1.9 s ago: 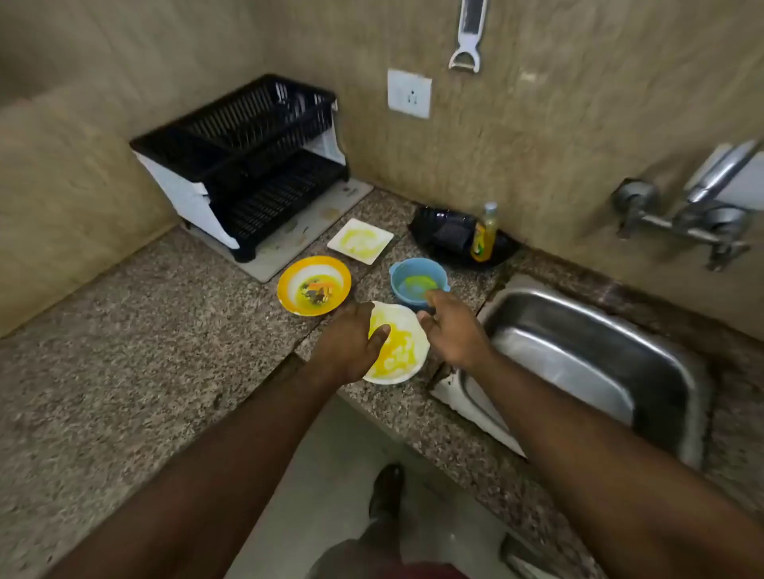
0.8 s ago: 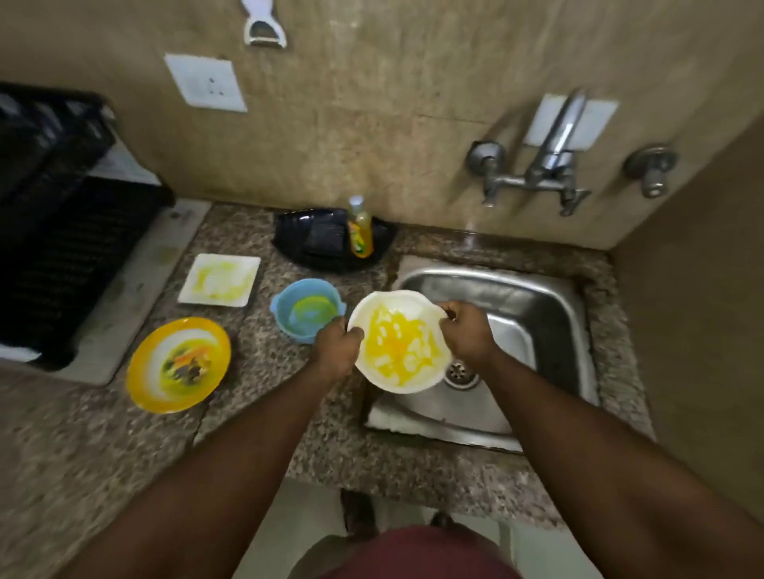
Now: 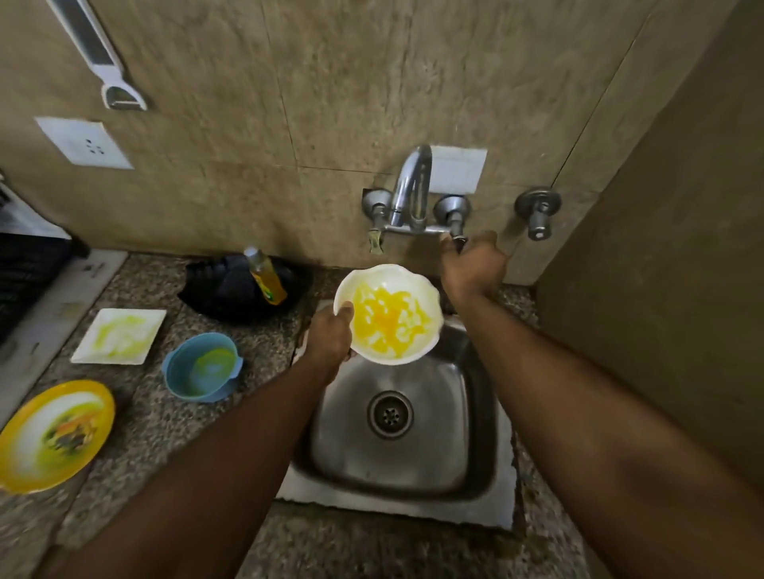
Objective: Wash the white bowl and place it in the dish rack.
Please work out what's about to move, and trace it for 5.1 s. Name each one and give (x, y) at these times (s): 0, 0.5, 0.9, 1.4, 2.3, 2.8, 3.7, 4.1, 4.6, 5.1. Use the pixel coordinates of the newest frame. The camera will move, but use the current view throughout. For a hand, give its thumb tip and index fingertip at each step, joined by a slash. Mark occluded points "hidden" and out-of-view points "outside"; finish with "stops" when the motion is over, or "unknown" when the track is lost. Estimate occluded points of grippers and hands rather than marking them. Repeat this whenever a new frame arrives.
white scalloped bowl: (388, 314) (379, 317) (356, 328) (349, 318) (352, 313) (358, 313) (368, 345) (376, 335) (401, 338) (394, 335)
left hand: (347, 304)/(352, 319) (343, 304)/(346, 316) (318, 323)/(318, 321) (318, 326)/(310, 320) (327, 336)/(317, 327) (341, 337)/(330, 331) (323, 348)/(326, 350) (387, 360)/(384, 328) (426, 366)/(407, 342) (406, 345)/(393, 314)
right hand: (447, 233)/(470, 246) (453, 238)/(466, 245) (386, 304)/(404, 319) (382, 329)/(402, 295) (364, 338)/(389, 308) (381, 334)/(396, 302) (386, 313)/(395, 314) (416, 324)/(416, 309) (443, 325)/(442, 311) (426, 327)/(429, 317)

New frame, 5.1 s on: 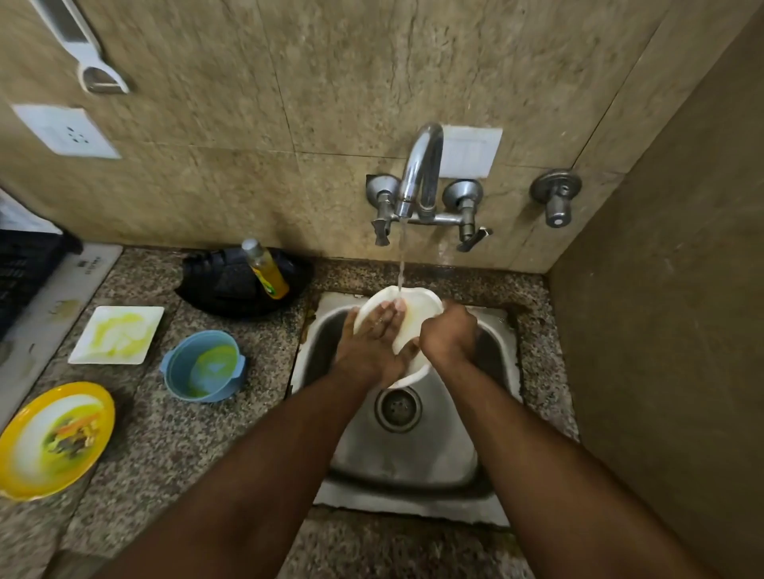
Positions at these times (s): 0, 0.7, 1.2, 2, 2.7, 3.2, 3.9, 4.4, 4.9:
white scalloped bowl: (402, 331) (418, 320) (431, 313) (396, 317) (355, 317) (384, 322) (389, 335) (396, 339) (397, 327)
left hand: (415, 341)/(400, 307) (384, 296)/(374, 316) (413, 342)/(404, 317) (371, 326)/(370, 301) (338, 337)/(331, 311) (349, 324)/(348, 318) (357, 339)/(358, 326) (365, 324)/(368, 324) (363, 317)/(366, 324)
right hand: (436, 322)/(438, 310) (460, 324)/(470, 301) (476, 310)/(484, 292) (389, 351)/(418, 321) (341, 337)/(368, 316) (361, 328)/(380, 295) (365, 357)/(368, 320) (372, 355)/(389, 325) (366, 325)/(393, 300)

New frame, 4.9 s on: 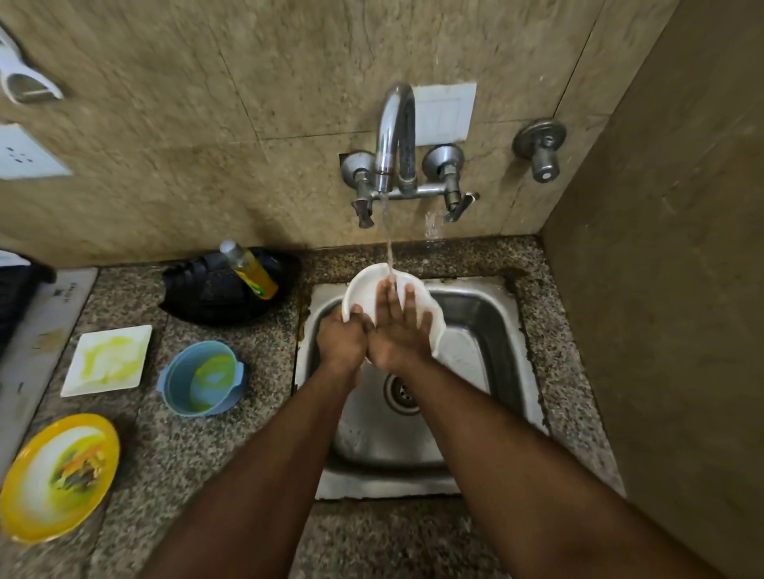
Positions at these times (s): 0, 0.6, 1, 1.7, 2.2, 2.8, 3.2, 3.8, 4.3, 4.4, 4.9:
white scalloped bowl: (394, 310) (387, 325) (391, 335) (396, 336) (410, 317) (421, 311) (393, 301) (375, 319) (396, 304) (392, 318) (373, 320)
left hand: (358, 305)/(362, 312) (357, 307)/(353, 306) (362, 320)/(356, 309) (417, 285)/(373, 294) (387, 288)/(390, 286) (397, 334)/(394, 309) (365, 295)/(359, 299) (347, 310)/(333, 312) (379, 267)/(387, 296) (371, 251)/(395, 280) (367, 287)/(383, 284)
right hand: (362, 314)/(386, 284) (385, 280)/(401, 282) (395, 299)/(407, 302) (422, 303)/(414, 287) (444, 280)/(435, 269) (460, 283)/(453, 262) (424, 276)/(430, 271) (415, 327)/(407, 323) (423, 291)/(418, 260) (414, 311)/(405, 265) (375, 301)/(376, 271)

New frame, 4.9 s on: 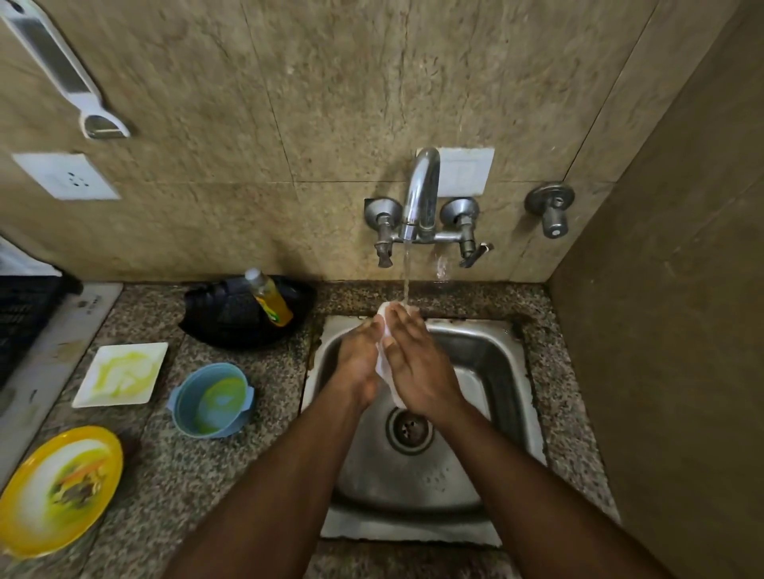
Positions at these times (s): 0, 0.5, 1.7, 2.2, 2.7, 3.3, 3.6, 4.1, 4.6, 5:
white scalloped bowl: (386, 355) (387, 357) (372, 353) (408, 354) (421, 346) (415, 351) (424, 345) (395, 341) (377, 324) (373, 329)
left hand: (382, 323)/(397, 321) (377, 325)/(391, 321) (366, 330)/(382, 324) (404, 300)/(403, 320) (421, 300)/(424, 287) (387, 302)/(392, 304) (399, 308)/(405, 315) (380, 309)/(396, 310) (365, 311)/(382, 312) (355, 301)/(371, 308)
right hand: (390, 337)/(392, 308) (390, 313)/(384, 297) (378, 319)/(372, 295) (429, 291)/(432, 315) (464, 294)/(459, 325) (470, 298)/(461, 336) (483, 289)/(504, 331) (413, 292)/(416, 290) (369, 327)/(370, 299) (359, 335)/(377, 291)

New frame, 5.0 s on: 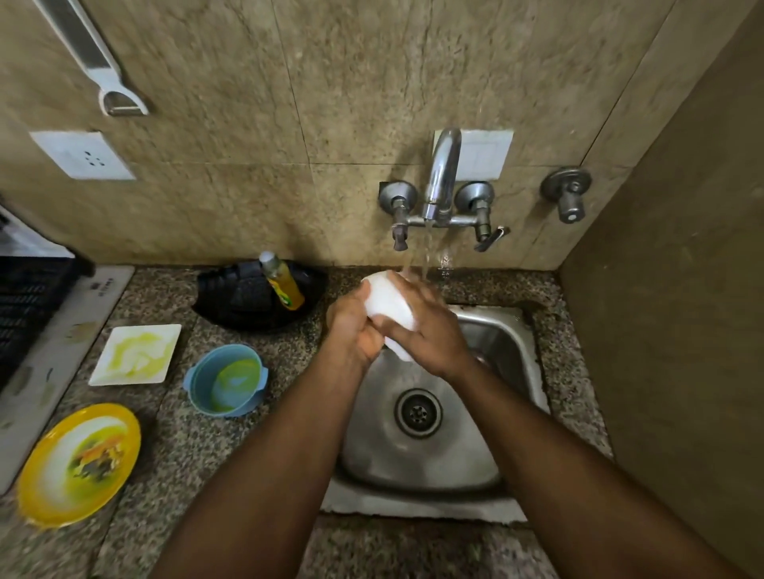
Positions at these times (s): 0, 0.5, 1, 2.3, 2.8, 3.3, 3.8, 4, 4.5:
white scalloped bowl: (389, 310) (410, 305) (408, 293) (417, 302) (446, 305) (441, 298) (413, 329) (410, 325) (421, 300)
left hand: (371, 283)/(386, 291) (398, 277)/(417, 290) (393, 265)/(420, 277) (421, 307)/(409, 280) (446, 312)/(440, 286) (436, 293)/(417, 288) (411, 286)/(386, 283) (406, 280)/(405, 297) (381, 277)/(400, 293)
right hand: (377, 315)/(393, 273) (405, 278)/(423, 293) (406, 278)/(422, 274) (418, 294)/(422, 293) (453, 297)/(456, 294) (433, 297)/(436, 294) (422, 284)/(412, 297) (402, 274)/(404, 297) (429, 354)/(407, 331)

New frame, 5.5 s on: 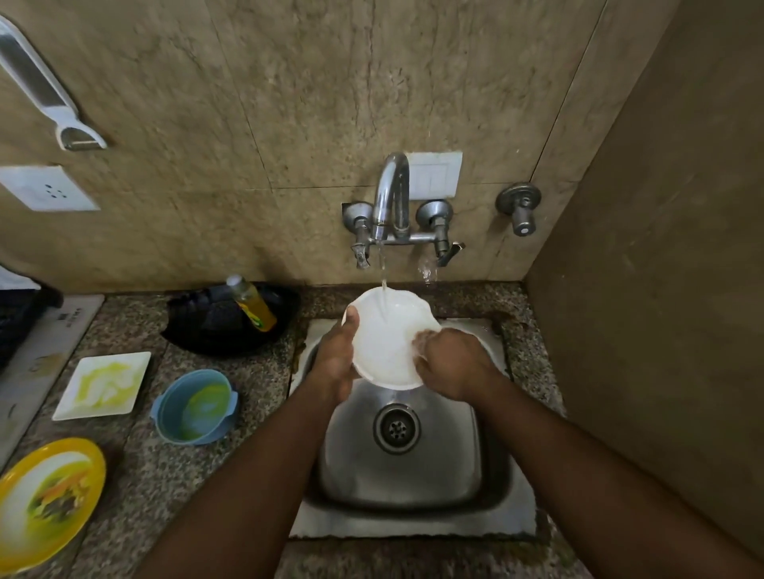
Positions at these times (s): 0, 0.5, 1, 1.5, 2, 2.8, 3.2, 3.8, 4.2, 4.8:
white scalloped bowl: (392, 338) (369, 332) (375, 333) (378, 323) (375, 291) (369, 272) (366, 272) (369, 278) (383, 327) (375, 366)
left hand: (354, 306)/(370, 318) (362, 288)/(352, 292) (367, 290)/(357, 293) (345, 315)/(355, 288) (327, 287)/(323, 270) (312, 266)/(312, 243) (309, 266)/(309, 244) (312, 275)/(312, 250) (358, 350)/(349, 320) (344, 355)/(352, 353)
right hand: (414, 356)/(422, 352) (439, 241)/(442, 255) (447, 263)/(467, 229) (416, 316)/(416, 306) (425, 278)/(421, 259) (427, 262)/(419, 234) (425, 266)/(415, 232) (427, 269)/(417, 234) (425, 306)/(424, 292) (411, 332)/(392, 333)

